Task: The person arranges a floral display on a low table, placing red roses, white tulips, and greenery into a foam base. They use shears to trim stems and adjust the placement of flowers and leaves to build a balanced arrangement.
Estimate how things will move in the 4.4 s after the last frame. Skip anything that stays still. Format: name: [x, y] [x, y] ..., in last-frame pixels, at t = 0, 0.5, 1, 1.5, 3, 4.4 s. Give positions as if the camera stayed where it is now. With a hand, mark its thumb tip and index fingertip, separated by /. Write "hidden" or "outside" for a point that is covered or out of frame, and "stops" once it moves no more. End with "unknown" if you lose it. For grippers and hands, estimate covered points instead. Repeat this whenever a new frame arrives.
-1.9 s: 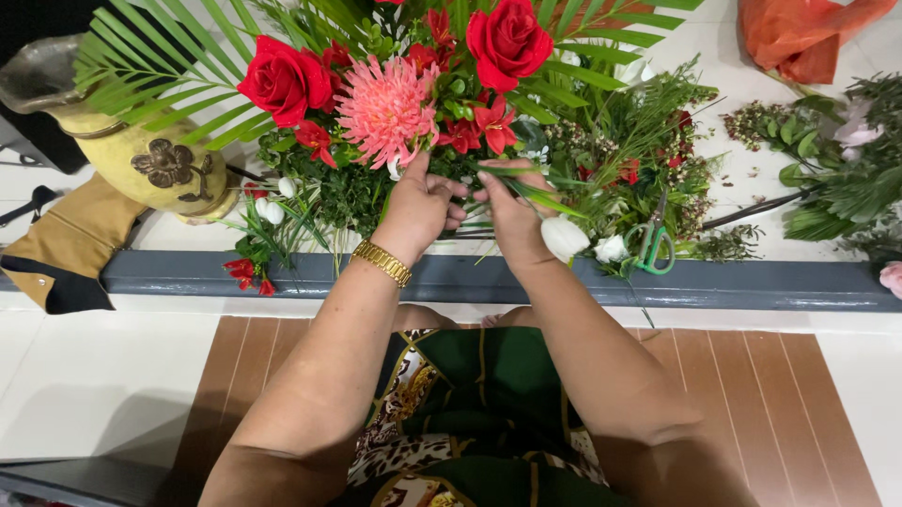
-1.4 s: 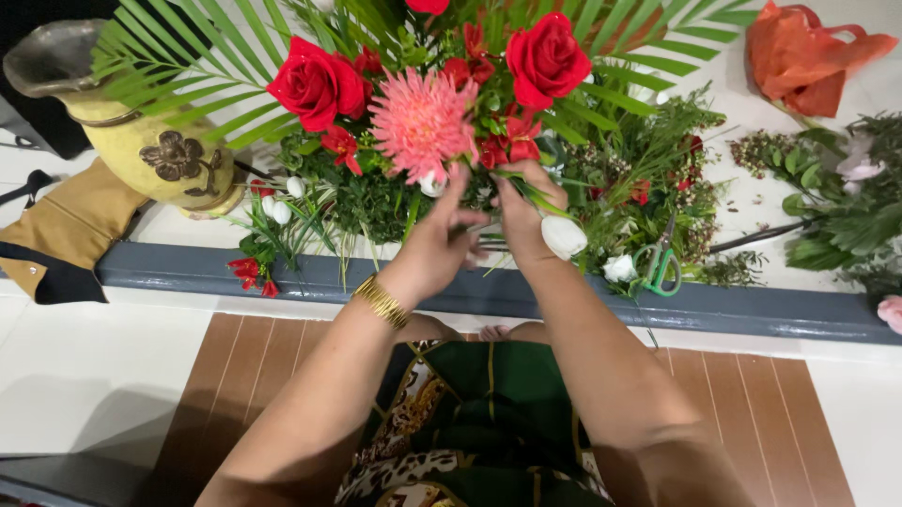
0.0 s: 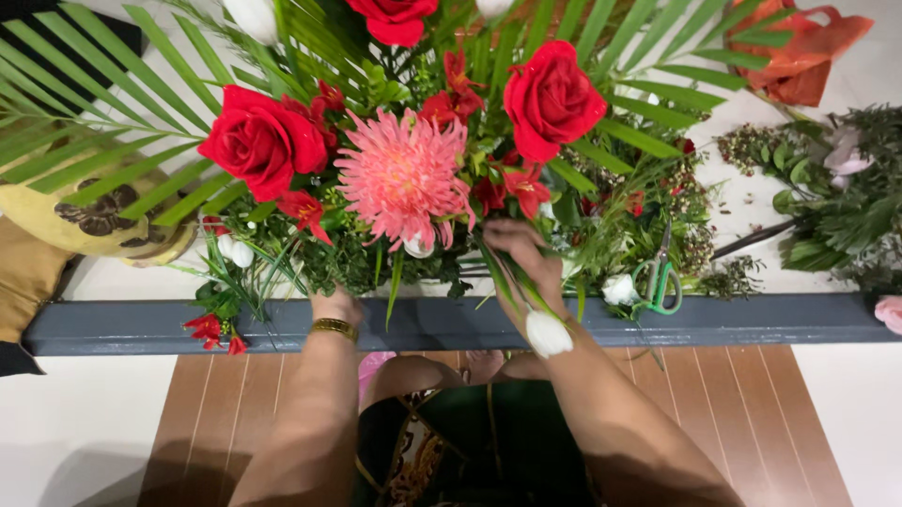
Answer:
white tulip with green stem: [545, 331] [535, 346] [555, 410] [596, 362] [570, 332] [559, 316]
left hand: [324, 263]/[335, 253] [284, 258]/[294, 258] [468, 342]/[459, 295] [467, 369]/[476, 334] [454, 344]/[454, 316] [448, 337]/[453, 333]
right hand: [488, 249]/[487, 239] [477, 262]/[479, 243] [485, 336]/[491, 329] [530, 310]/[533, 309] [495, 310]/[498, 309] [494, 313]/[492, 311]

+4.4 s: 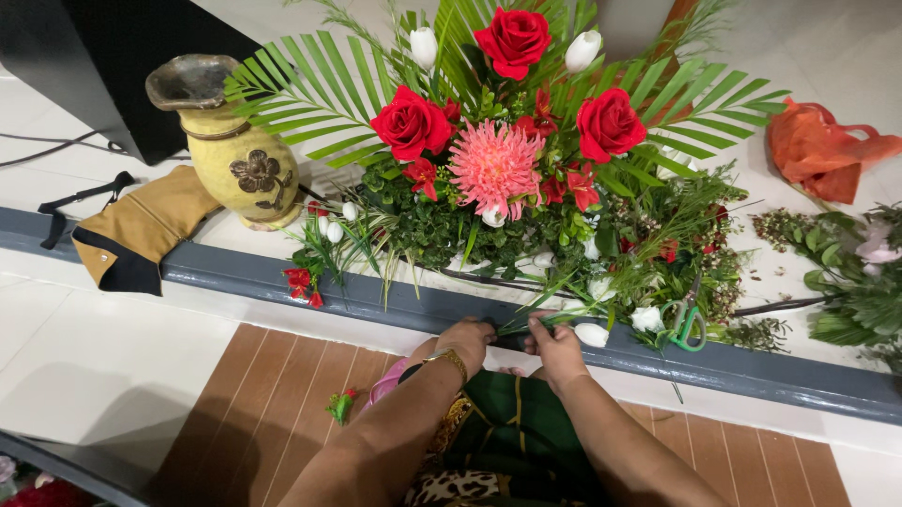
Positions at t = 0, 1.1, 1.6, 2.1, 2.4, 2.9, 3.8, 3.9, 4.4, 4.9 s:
white tulip with green stem: [589, 334] [574, 302] [614, 297] [773, 289] [734, 209] [764, 236] [760, 73] [743, 76] [823, 167] [644, 175]
red rose: [610, 125] [610, 125] [610, 125] [610, 125] [610, 125] [610, 125] [606, 158] [609, 165] [599, 110] [597, 100]
left hand: [488, 336]/[492, 335] [498, 334]/[503, 329] [498, 337]/[497, 327] [480, 333]/[482, 324] [409, 302]/[402, 291] [425, 321]/[421, 323] [620, 219]/[613, 146] [619, 229]/[616, 156] [583, 141]/[594, 87] [587, 124]/[589, 75]
right hand: [532, 322]/[530, 322] [540, 305]/[540, 304] [574, 299]/[574, 298] [717, 268]/[730, 262] [682, 193]/[687, 191] [704, 221]/[719, 221] [700, 83]/[715, 64] [681, 91]/[700, 71] [795, 163]/[794, 158] [594, 179]/[608, 174]

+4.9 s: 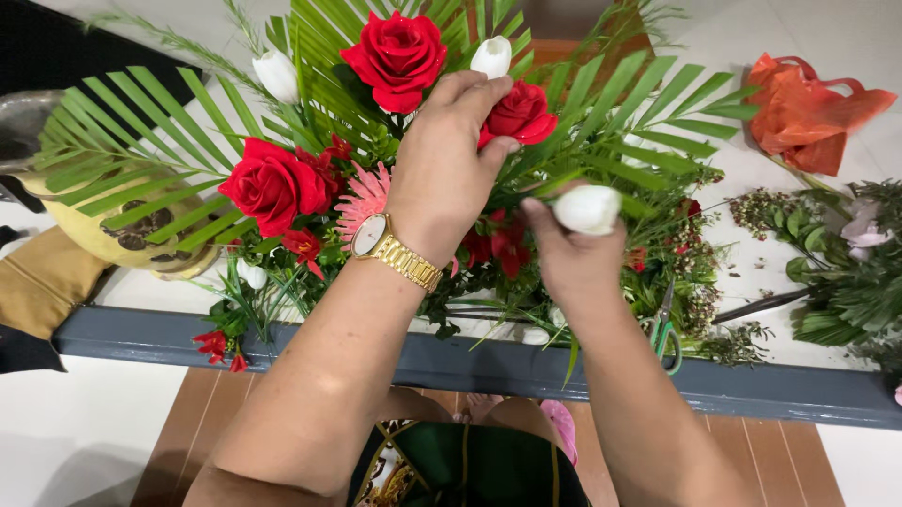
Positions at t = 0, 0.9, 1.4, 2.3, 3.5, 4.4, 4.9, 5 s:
white tulip with green stem: [586, 210] [522, 220] [498, 213] [518, 212] stops
white tulip with green stem: [272, 244] [272, 244] [272, 244] [272, 244] [272, 244] [272, 244] [196, 205] [140, 245]
red rose: [519, 114] [513, 109] [516, 112] [524, 141] stops
left hand: [511, 145]/[505, 82] [508, 139]/[495, 80] [511, 142]/[498, 87] [460, 189]/[440, 123] [393, 348]/[396, 351] [328, 297]/[302, 295] [273, 271]/[275, 265] [267, 290]/[264, 281]
right hand: [532, 203]/[548, 196] [502, 219]/[495, 207] [491, 219]/[485, 209] [544, 229]/[536, 197] [448, 321]/[439, 316] [417, 357]/[410, 353] [401, 368]/[392, 366] [390, 375]/[383, 373]

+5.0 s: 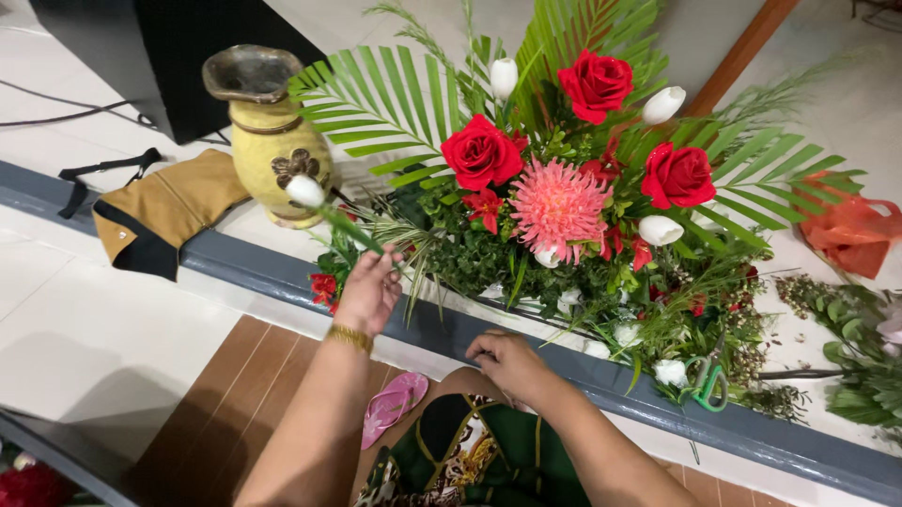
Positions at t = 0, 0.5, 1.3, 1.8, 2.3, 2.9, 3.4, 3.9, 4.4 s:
white tulip with green stem: [306, 193] [493, 290] [684, 116] [520, 146] [505, 172] [495, 177] [480, 195] [488, 184] [475, 190]
left hand: [388, 257]/[388, 249] [450, 312]/[463, 304] [465, 188]/[492, 156] [462, 194]/[488, 150] [478, 170]/[501, 155] [476, 191]/[493, 164] [476, 215]/[474, 197] [476, 205]/[479, 199] [466, 208]/[467, 189]
right hand: [478, 357]/[471, 353] [457, 313]/[460, 299] [558, 154]/[563, 148] [498, 190]/[500, 171] [504, 197]/[500, 185] [504, 199]/[492, 190] [529, 189]/[518, 181] [546, 203]/[532, 193] [577, 235]/[563, 225]

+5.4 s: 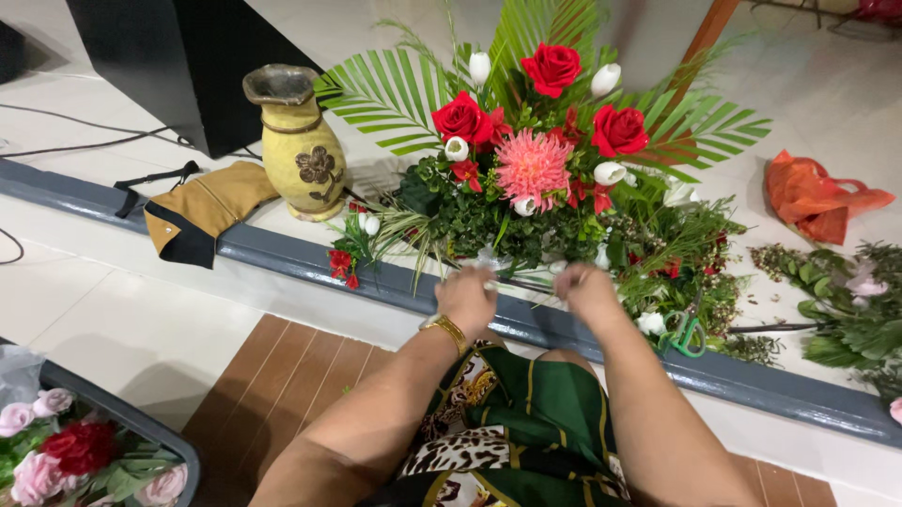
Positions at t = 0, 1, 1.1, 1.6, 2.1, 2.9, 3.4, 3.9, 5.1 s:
white tulip with green stem: [371, 224] [371, 224] [371, 224] [371, 224] [371, 224] [348, 199] [573, 237] [688, 113] [534, 136]
left hand: [493, 290]/[495, 278] [487, 321]/[479, 303] [503, 342]/[493, 314] [483, 329]/[472, 318] [368, 296]/[356, 302] [394, 285]/[396, 283] [481, 292]/[489, 289] [499, 258]/[498, 231] [501, 253]/[506, 241]
right hand: [562, 293]/[556, 291] [546, 340]/[549, 341] [546, 340]/[548, 341] [547, 340]/[543, 333] [543, 346]/[543, 346] [481, 322]/[480, 318] [525, 246]/[527, 238] [615, 121]/[620, 115] [534, 161]/[540, 152]

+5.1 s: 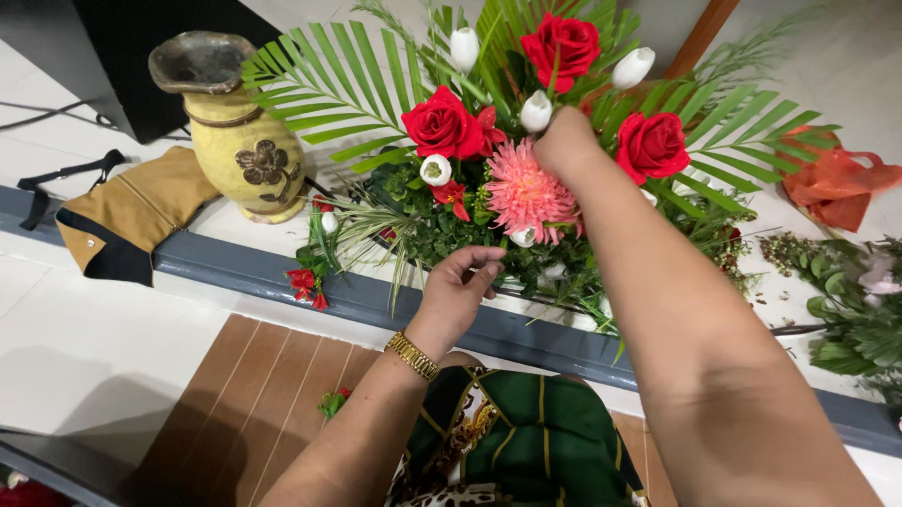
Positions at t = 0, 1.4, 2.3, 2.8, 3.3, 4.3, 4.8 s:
white tulip with green stem: [536, 111] [558, 106] stops
leafy sprig with small white flowers: [610, 276] [610, 276] [610, 276] [610, 276] [610, 276] [610, 276] [641, 268]
left hand: [496, 269]/[503, 253] [513, 390]/[516, 381] [512, 381]/[514, 373] [511, 383]/[514, 375] [511, 378]/[513, 370] [504, 372]/[499, 367] [498, 375]/[491, 375]
right hand: [536, 143]/[542, 131] [529, 369]/[531, 358] [556, 347]/[558, 345] [557, 347]/[559, 344] [556, 342]/[559, 342] [576, 319]/[568, 301] [657, 320]/[651, 306]

